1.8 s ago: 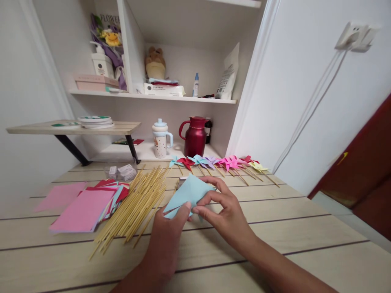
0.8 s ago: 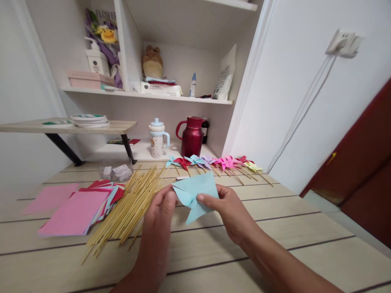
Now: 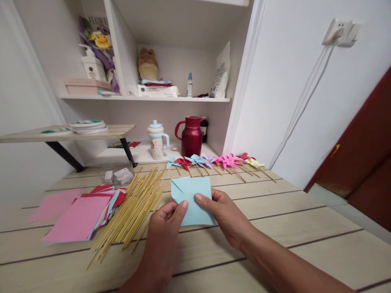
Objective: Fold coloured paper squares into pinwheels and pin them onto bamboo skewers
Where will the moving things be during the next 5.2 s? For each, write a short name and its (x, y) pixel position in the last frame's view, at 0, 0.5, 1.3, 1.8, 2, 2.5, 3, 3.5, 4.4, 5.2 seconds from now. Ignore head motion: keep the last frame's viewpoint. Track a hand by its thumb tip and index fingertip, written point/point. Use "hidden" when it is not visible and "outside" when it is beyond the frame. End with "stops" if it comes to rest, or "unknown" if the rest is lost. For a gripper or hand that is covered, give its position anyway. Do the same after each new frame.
light blue paper square (pinwheel head): (192, 201) (195, 204) (195, 205) (202, 197) (200, 198) (195, 206) (195, 204) (192, 207) (178, 201) (184, 201)
left hand: (190, 201)/(192, 210) (192, 204)/(191, 216) (191, 203)/(191, 216) (168, 189)/(180, 195) (172, 191)/(182, 197) (190, 201)/(192, 196) (186, 200)/(192, 200) (189, 202)/(192, 200) (175, 195)/(178, 192) (182, 199)/(186, 200)
right hand: (197, 196)/(190, 197) (198, 192)/(194, 202) (194, 202)/(195, 207) (201, 193)/(200, 195) (200, 195)/(199, 196) (194, 203)/(193, 203) (194, 201)/(193, 202) (192, 205)/(189, 203) (199, 206)/(194, 204) (189, 217)/(188, 218)

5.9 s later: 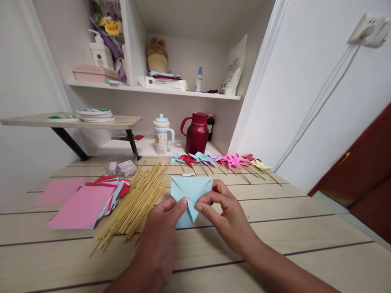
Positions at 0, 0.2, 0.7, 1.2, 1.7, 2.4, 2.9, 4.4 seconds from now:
light blue paper square (pinwheel head): (191, 198) (191, 198) (190, 198) (192, 198) (199, 201) (204, 196) (199, 189) (187, 187)
left hand: (190, 196)/(195, 194) (191, 194)/(196, 195) (192, 197)/(194, 208) (193, 199)/(193, 205) (195, 205)/(194, 211) (192, 198)/(190, 190) (196, 198)/(182, 180) (187, 189)/(185, 180)
right hand: (198, 203)/(201, 212) (200, 202)/(202, 209) (201, 202)/(203, 209) (204, 199)/(204, 194) (203, 206)/(201, 195) (207, 198)/(205, 197) (203, 185)/(198, 186) (189, 185)/(188, 184)

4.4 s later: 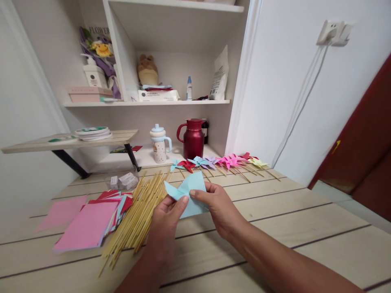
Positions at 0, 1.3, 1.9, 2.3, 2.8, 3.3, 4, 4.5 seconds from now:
right hand: (190, 192)/(188, 191) (199, 190)/(200, 180) (198, 201)/(193, 194) (197, 206)/(192, 200) (193, 213)/(192, 209) (193, 205)/(196, 208) (194, 209)/(193, 205) (194, 203)/(197, 205)

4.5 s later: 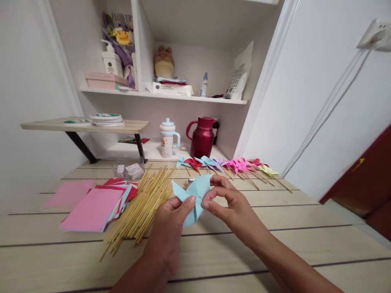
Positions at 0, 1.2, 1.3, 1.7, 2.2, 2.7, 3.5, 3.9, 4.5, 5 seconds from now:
light blue paper square (pinwheel head): (194, 198) (196, 201) (197, 201) (194, 199) (197, 204) (198, 206) (211, 195) (210, 194) (203, 198) (203, 197)
left hand: (197, 194)/(200, 191) (202, 200)/(200, 200) (202, 201)/(200, 200) (197, 198)/(195, 197) (200, 205)/(203, 205) (197, 205)/(205, 206) (187, 196)/(178, 173) (199, 198)/(182, 177) (205, 202)/(199, 195) (205, 200)/(201, 195)
right hand: (203, 202)/(205, 204) (206, 207)/(209, 211) (206, 207)/(209, 211) (212, 193)/(210, 185) (206, 201)/(201, 197) (211, 201)/(204, 202) (216, 195)/(217, 197) (216, 195)/(213, 193) (209, 200)/(210, 202) (207, 202)/(209, 204)

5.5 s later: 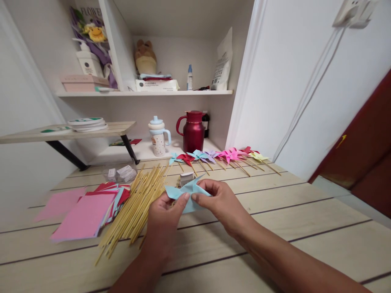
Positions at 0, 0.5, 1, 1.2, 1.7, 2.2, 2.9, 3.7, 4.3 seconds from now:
light blue paper square (pinwheel head): (188, 194) (180, 194) (179, 192) (178, 193) (180, 194) (183, 195) stops
left hand: (191, 193)/(187, 190) (182, 190)/(181, 193) (180, 190)/(181, 192) (180, 190)/(181, 192) (183, 191)/(186, 191) (184, 192)/(188, 194) (185, 195)/(186, 200) (186, 193)/(189, 193) (186, 194)/(186, 194)
right hand: (193, 195)/(200, 200) (199, 179)/(196, 173) (197, 190)/(192, 191) (196, 196)/(191, 194) (193, 202)/(189, 192) (191, 198)/(194, 200) (190, 196)/(195, 198) (190, 195)/(197, 199) (194, 186)/(196, 187)

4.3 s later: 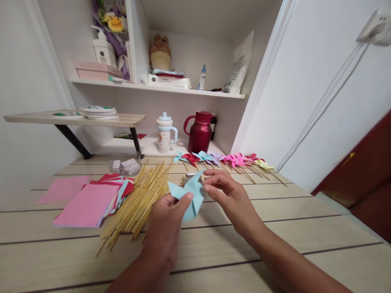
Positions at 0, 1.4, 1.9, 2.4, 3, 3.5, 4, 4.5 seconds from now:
light blue paper square (pinwheel head): (189, 195) (162, 174) (166, 177) (157, 177) (158, 177) (162, 179) (165, 180) (166, 181)
left hand: (196, 193)/(194, 193) (165, 176)/(167, 176) (166, 181)/(167, 179) (159, 179)/(158, 184) (160, 179)/(160, 182) (165, 182)/(164, 183) (168, 183)/(168, 183) (169, 183)/(169, 182)
right hand: (205, 186)/(206, 187) (219, 171)/(215, 170) (204, 180)/(200, 182) (190, 181)/(188, 185) (193, 179)/(191, 183) (194, 181)/(193, 186) (196, 176)/(196, 179) (194, 178)/(192, 183)

